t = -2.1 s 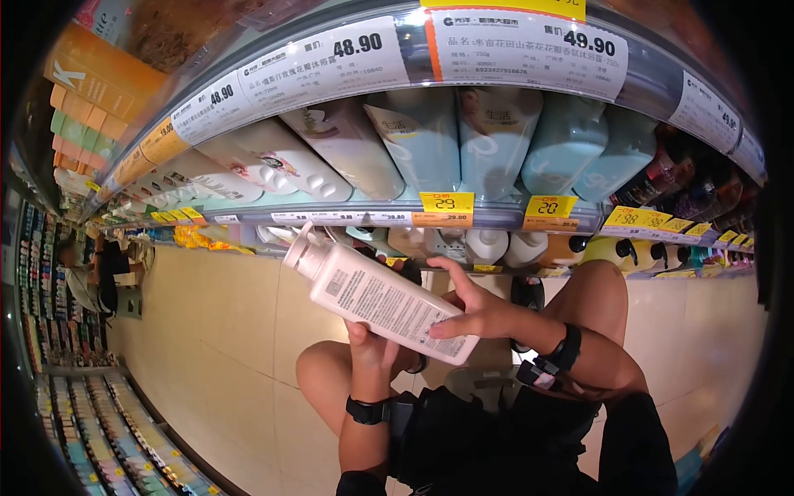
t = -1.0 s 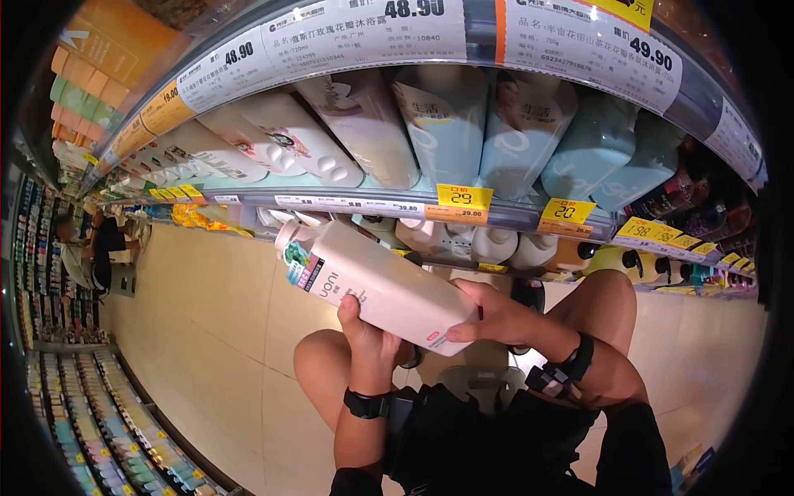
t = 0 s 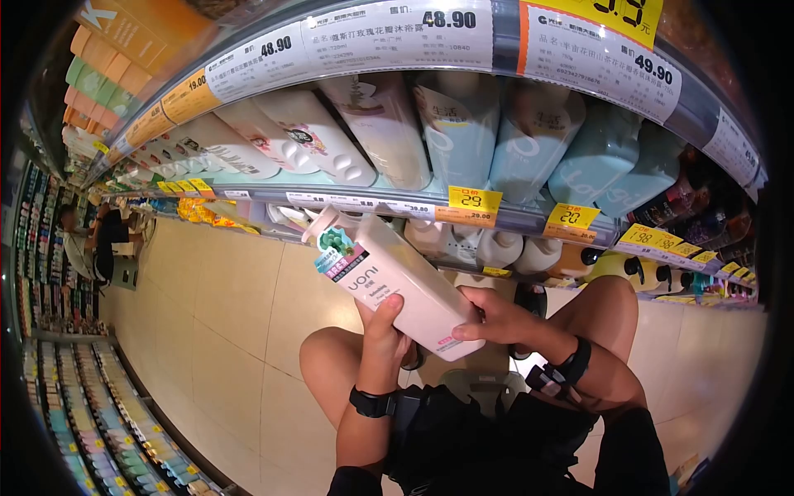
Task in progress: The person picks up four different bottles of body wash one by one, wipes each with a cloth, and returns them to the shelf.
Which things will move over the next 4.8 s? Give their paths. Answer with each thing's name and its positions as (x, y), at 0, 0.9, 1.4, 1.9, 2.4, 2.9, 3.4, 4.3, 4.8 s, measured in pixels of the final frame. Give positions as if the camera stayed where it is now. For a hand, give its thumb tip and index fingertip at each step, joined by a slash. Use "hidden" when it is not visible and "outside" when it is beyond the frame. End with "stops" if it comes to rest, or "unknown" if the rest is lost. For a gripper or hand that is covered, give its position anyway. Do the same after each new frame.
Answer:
pink rectangular pump bottle: (397, 285) (457, 324) (502, 294) (477, 312) (476, 304) (486, 298) (491, 299) (494, 300) (497, 297)
dark gray cloth: hidden (439, 298) (465, 329) (416, 303) (423, 300) (441, 308) (448, 311) (449, 309) (440, 310)
left hand: (393, 296)/(386, 262) (482, 337)/(437, 268) (434, 304)/(465, 298) (409, 288)/(418, 281) (419, 286)/(420, 286) (435, 294)/(438, 291) (443, 297)/(446, 292) (445, 296)/(446, 291) (438, 298)/(440, 288)
right hand: (453, 334)/(444, 308) (450, 304)/(460, 244) (526, 315)/(569, 241) (498, 352)/(495, 295) (491, 331)/(497, 285) (500, 304)/(506, 263) (492, 311)/(500, 275) (496, 313)/(505, 278) (524, 299)/(530, 263)

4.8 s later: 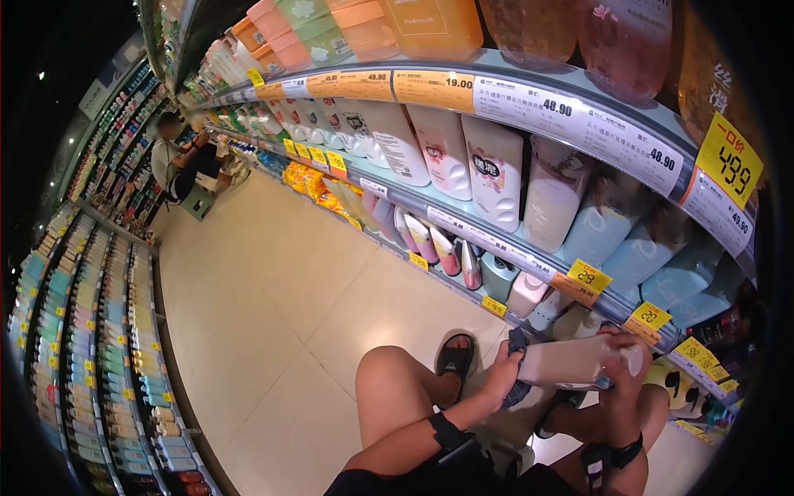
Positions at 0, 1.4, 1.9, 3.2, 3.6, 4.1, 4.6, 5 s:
pink rectangular pump bottle: (574, 363) (584, 355) (583, 355) (551, 319) (554, 307) stops
gray-white rounded pump bottle: hidden hidden hidden (588, 327) (588, 327) (588, 327) (585, 330) (582, 344)
dark gray cloth: (515, 362) (512, 361) (510, 360) (538, 404) (539, 393) (536, 386) (513, 365) (508, 352)
left hand: (518, 351)/(522, 343) (514, 348)/(515, 324) (509, 350)/(514, 327) (535, 401)/(545, 384) (539, 390)/(544, 373) (537, 378)/(549, 361) (508, 354)/(519, 329) (501, 340)/(513, 313)
right hand: (608, 364)/(617, 339) (669, 349)/(658, 327) (667, 348)/(657, 326) (541, 326)/(552, 311) (546, 307)/(560, 296) (591, 352)/(597, 344) (581, 316)/(598, 314) (574, 343)/(591, 337)

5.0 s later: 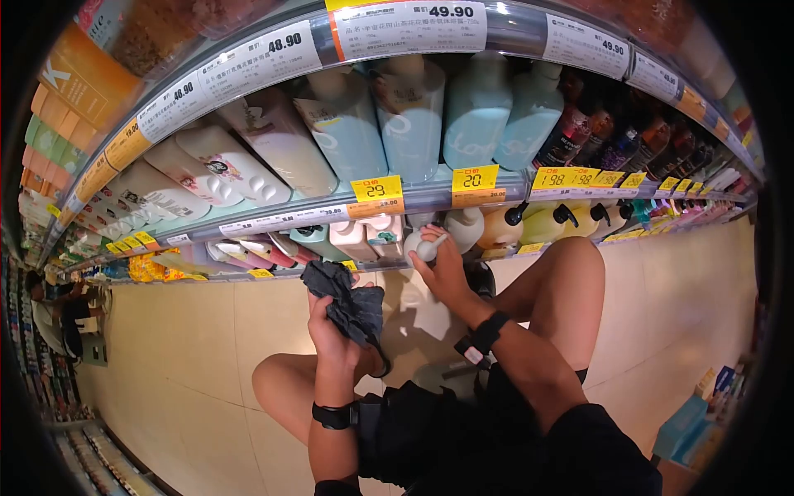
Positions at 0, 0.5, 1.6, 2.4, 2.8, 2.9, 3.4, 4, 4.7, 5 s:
gray-white rounded pump bottle: (423, 248) (436, 325) (404, 434) (411, 395) (417, 377) (419, 366) (419, 354) (426, 354) (433, 343) (467, 350)
dark gray cloth: (347, 304) (376, 315) (466, 370) (428, 383) (416, 386) (414, 387) hidden hidden hidden (423, 321)
left hand: (330, 298)/(329, 268) (428, 360)/(389, 289) (380, 474)/(377, 363) (396, 428)/(383, 349) (382, 407)/(389, 334) (380, 389)/(389, 326) (385, 367)/(403, 324) (398, 368)/(418, 316) (429, 369)/(432, 318) (478, 373)/(450, 316)
right hand: (415, 253)/(428, 236) (383, 274)/(408, 254) (470, 450)/(500, 419) (468, 418)/(480, 397) (462, 416)/(479, 346) (463, 401)/(478, 361) (465, 390)/(460, 360) (465, 393)/(473, 358) (466, 388)/(482, 325) (469, 359)/(477, 310)

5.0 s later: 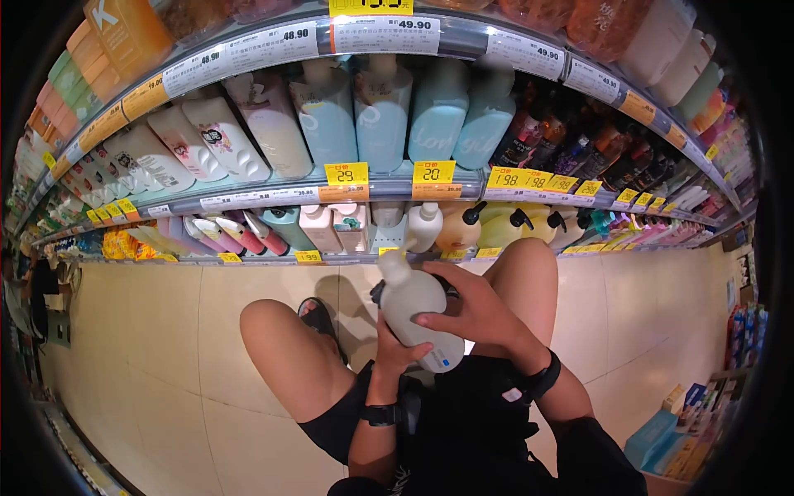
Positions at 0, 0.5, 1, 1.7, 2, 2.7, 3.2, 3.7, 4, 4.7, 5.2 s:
gray-white rounded pump bottle: (418, 316) (440, 290) (401, 242) (396, 237) (399, 231) (401, 225) (389, 225) stops
light blue pump bottle: (484, 124) (484, 124) (484, 124) (484, 124) (484, 124) (484, 124) (484, 124) (484, 127) (482, 130) (380, 269) (344, 236)
dark gray cloth: (378, 294) (406, 324) (318, 267) (392, 309) (381, 261) (372, 268) (391, 284) (381, 289) (381, 286) (340, 276) (344, 267)
left hand: (430, 344)/(405, 293) (386, 298)/(402, 284) (314, 257)/(319, 242) (382, 303)/(383, 298) (384, 265)/(371, 255) (381, 278)/(374, 259) (388, 282)/(394, 264) (376, 286)/(396, 255) (375, 284)/(395, 252) (380, 298)/(354, 220) (354, 244)/(296, 207)
right hand: (419, 320)/(428, 279) (440, 288)/(446, 274) (384, 250)/(386, 236) (380, 244)/(378, 229) (386, 237)/(386, 220) (380, 226)/(389, 219) (454, 254)/(447, 233) (496, 93)/(510, 77) (486, 88)/(507, 77) (359, 192)/(363, 165) (369, 273)/(380, 207)

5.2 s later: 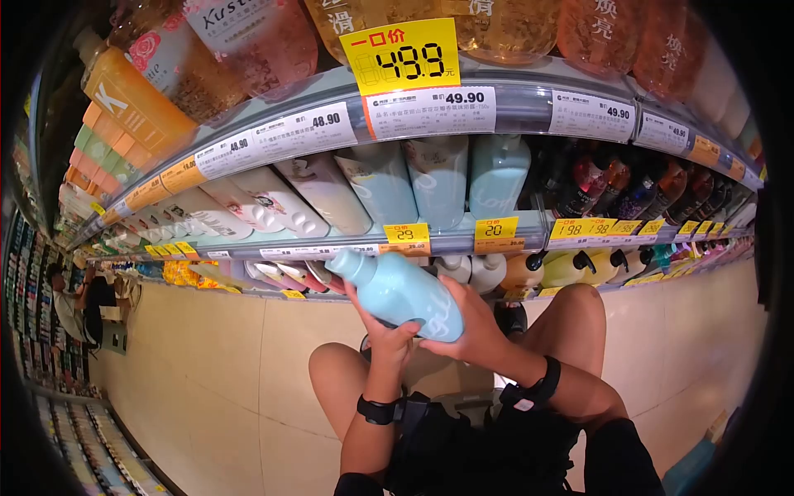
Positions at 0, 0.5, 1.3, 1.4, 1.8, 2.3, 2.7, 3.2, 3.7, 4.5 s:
dark gray cloth: (402, 344) (407, 336) (390, 339) (388, 339) (384, 326) (397, 327) hidden hidden hidden hidden
left hand: (412, 323)/(355, 274) (363, 326)/(374, 271) (370, 330)/(375, 275) (360, 326)/(366, 276) (359, 311)/(369, 263) (364, 304)/(367, 268) (360, 309)/(375, 262) (376, 306)/(383, 269) (397, 305)/(388, 270) (381, 307)/(386, 269)
right hand: (427, 342)/(440, 279) (441, 338)/(447, 284) (437, 346)/(444, 288) (435, 348)/(451, 292) (437, 335)/(446, 283) (430, 333)/(444, 279) (440, 331)/(438, 287) (447, 314)/(433, 282) (439, 323)/(441, 278) (432, 341)/(444, 275)

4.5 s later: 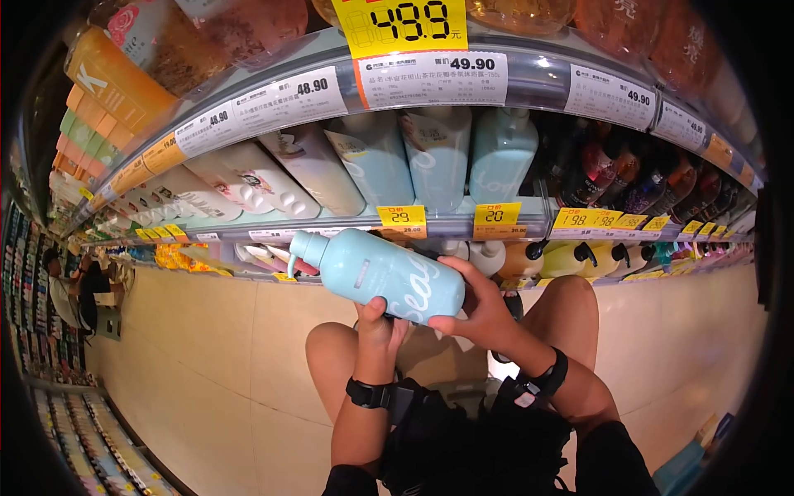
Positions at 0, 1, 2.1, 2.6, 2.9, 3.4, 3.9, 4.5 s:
light blue pump bottle: (387, 277) (402, 344) (616, 228) (551, 181) (548, 174) (556, 175) (596, 182) (596, 182)
dark gray cloth: hidden (444, 379) (329, 354) (339, 342) (343, 339) (347, 344) stops
left hand: (371, 296)/(378, 254) (314, 343)/(392, 302) (273, 348)/(292, 326) (285, 332)/(309, 304) (289, 329)/(313, 299) (291, 333)/(314, 305) (293, 341)/(316, 311) (292, 336)/(311, 312)
right hand: (426, 333)/(441, 263) (394, 355)/(391, 312) (626, 199)/(640, 191) (562, 135)/(575, 126) (552, 112)/(562, 94) (568, 139)/(583, 115) unknown

